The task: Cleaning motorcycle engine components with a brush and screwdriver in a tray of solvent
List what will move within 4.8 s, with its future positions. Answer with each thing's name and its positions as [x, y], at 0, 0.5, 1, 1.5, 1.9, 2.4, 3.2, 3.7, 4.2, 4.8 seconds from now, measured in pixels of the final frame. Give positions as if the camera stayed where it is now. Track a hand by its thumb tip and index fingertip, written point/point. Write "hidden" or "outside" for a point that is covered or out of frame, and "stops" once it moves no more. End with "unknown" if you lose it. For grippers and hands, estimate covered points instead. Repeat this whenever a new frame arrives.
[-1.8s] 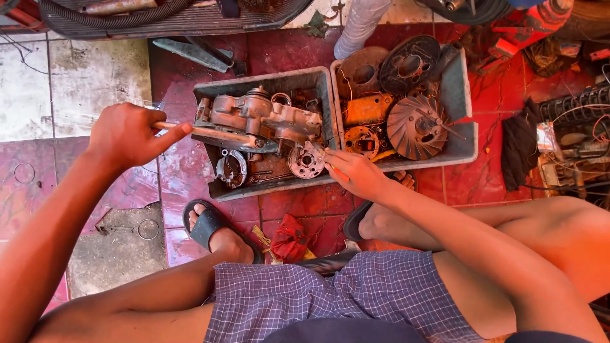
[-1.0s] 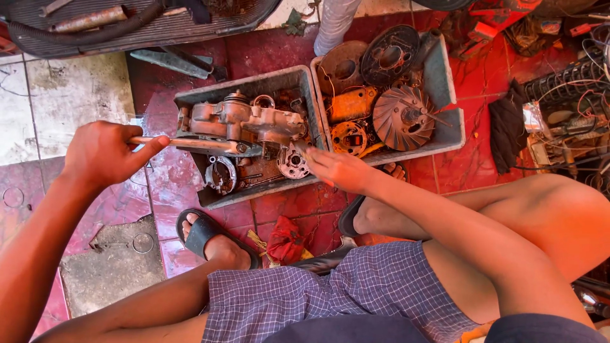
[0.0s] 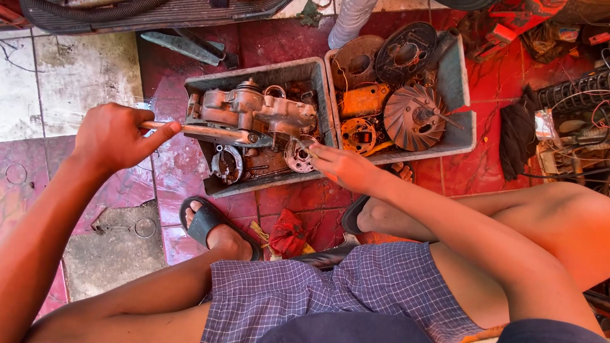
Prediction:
small orange-handled brush: [307, 148] [303, 141] [315, 148] [294, 138] [281, 137] [285, 128] [298, 150] [294, 148] [292, 145] [298, 155]
right hand: [326, 166]/[311, 165] [308, 159]/[300, 155] [331, 163]/[316, 165] [295, 149]/[294, 154] [278, 138]/[287, 143] [284, 134]/[282, 135] [304, 163]/[300, 160] [294, 162]/[297, 160] [293, 160]/[292, 158] [296, 159]/[291, 157]

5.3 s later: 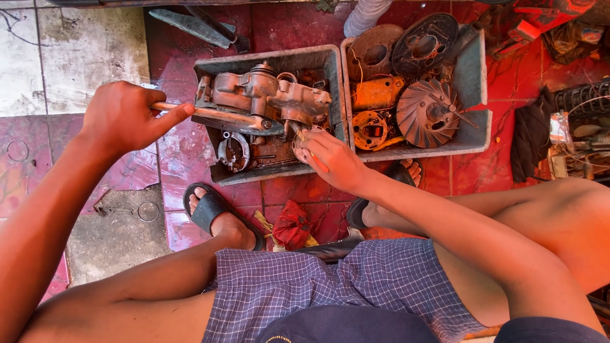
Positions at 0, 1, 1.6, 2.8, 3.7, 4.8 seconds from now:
metal engine casing with kick-start lever: [260, 96] [260, 93] [260, 87] [259, 84] [259, 84] [259, 92]
small orange-handled brush: [308, 148] [302, 134] [307, 130] [305, 126] [306, 140] [326, 132]
left hand: [188, 107]/[143, 123] [193, 103]/[149, 121] [196, 91]/[158, 107] [191, 89]/[159, 103] [193, 91]/[163, 101] [191, 93]/[159, 115]
right hand: [306, 155]/[298, 146] [303, 149]/[306, 156] [303, 139]/[297, 128] [310, 144]/[298, 130] [302, 140]/[296, 142] [318, 141]/[309, 133]

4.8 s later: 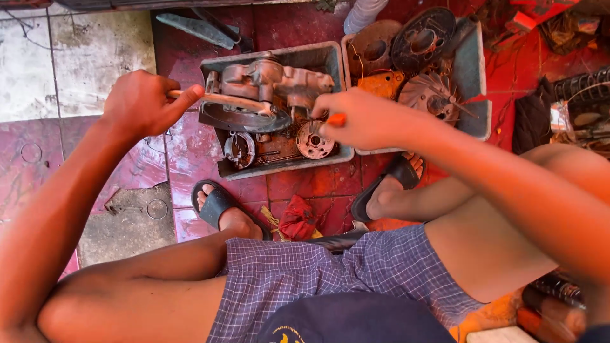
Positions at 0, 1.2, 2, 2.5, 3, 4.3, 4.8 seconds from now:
metal engine casing with kick-start lever: [264, 87] [256, 96] [256, 94] [256, 94] [258, 96] [256, 96] [256, 90]
small orange-handled brush: [330, 120] [298, 93] [302, 106] [294, 96] [297, 84] [273, 88] [276, 59]
left hand: [200, 88]/[169, 111] [208, 99]/[168, 113] [205, 95]/[168, 112] [210, 92]/[170, 111] [212, 97]/[173, 112] [235, 93]/[187, 107] [228, 81]/[185, 99]
right hand: [322, 129]/[313, 122] [300, 96]/[283, 84] [306, 119]/[310, 118] [296, 111]/[286, 99] [290, 89]/[281, 84] [264, 90]/[265, 94] [268, 61]/[274, 72]

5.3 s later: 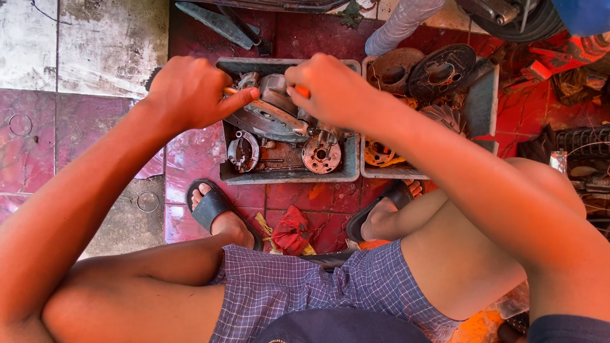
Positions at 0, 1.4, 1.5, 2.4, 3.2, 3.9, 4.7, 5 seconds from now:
metal engine casing with kick-start lever: [276, 103] [271, 107] [273, 110] [284, 128] [275, 133] [280, 133] [279, 127] [279, 127]
small orange-handled brush: [298, 90] [287, 95] [290, 88] [322, 99] [319, 118] [305, 106] [301, 121] [305, 134]
left hand: [257, 93]/[207, 102] [238, 98]/[197, 106] [239, 101]/[190, 108] [249, 135]/[208, 125] [248, 145]/[210, 124] [257, 136]/[218, 119] [258, 116]/[222, 108] [255, 122]/[219, 109]
right hand: [292, 91]/[301, 104] [280, 92]/[291, 98] [278, 98]/[291, 111] [310, 105]/[308, 116] [306, 128]/[307, 134] [300, 114]/[310, 128] [288, 121]/[297, 128] [296, 134]/[298, 142]

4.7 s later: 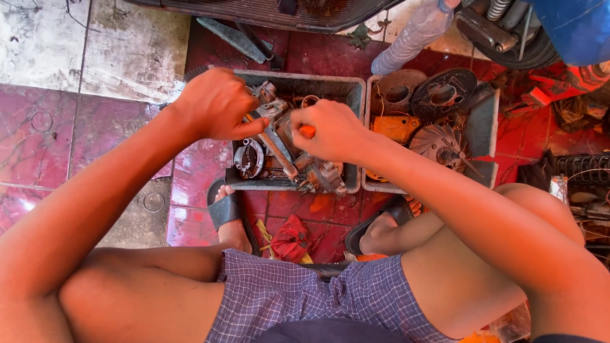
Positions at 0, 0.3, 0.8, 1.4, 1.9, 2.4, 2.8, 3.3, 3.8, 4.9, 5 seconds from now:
small orange-handled brush: [305, 131] [308, 142] [306, 142] [295, 128] [297, 118] [293, 115] [292, 109] [294, 110] [295, 111] [297, 116] [291, 121]
left hand: [265, 124]/[232, 115] [261, 129]/[230, 116] [257, 127]/[226, 116] [259, 122]/[221, 114] [255, 126]/[223, 114] [251, 129]/[220, 119] [244, 135]/[214, 122] stops
right hand: [293, 130]/[301, 137] [299, 142]/[301, 150] [300, 141]/[298, 148] [291, 134]/[289, 130] [291, 120]/[291, 127] [289, 125]/[287, 124] [292, 110]/[283, 110] [294, 112]/[290, 116] [293, 112]/[288, 115] [294, 117]/[292, 121] [288, 121]/[287, 125]

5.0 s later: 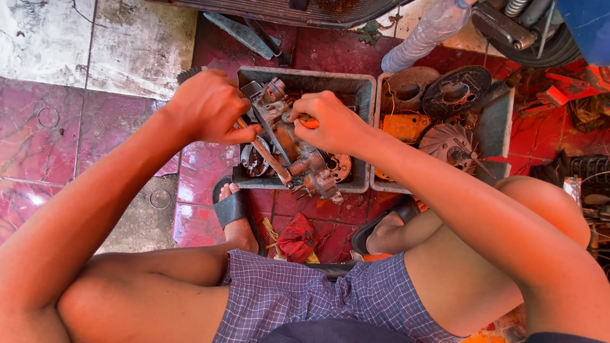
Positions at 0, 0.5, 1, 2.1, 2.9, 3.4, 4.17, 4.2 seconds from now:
small orange-handled brush: [301, 121] [303, 118] [311, 114] [294, 123] [289, 126] [292, 118] [300, 109] [301, 110]
left hand: [255, 131]/[224, 118] [259, 127]/[229, 112] [216, 71]/[199, 83] [198, 75]/[184, 92] [207, 67]/[192, 83] stops
right hand: [298, 121]/[297, 125] [301, 121]/[295, 124] [308, 114]/[303, 115] [290, 128]/[288, 123] [287, 126]/[281, 126] [288, 122]/[281, 125] [295, 113]/[291, 114] [298, 113]/[294, 112]

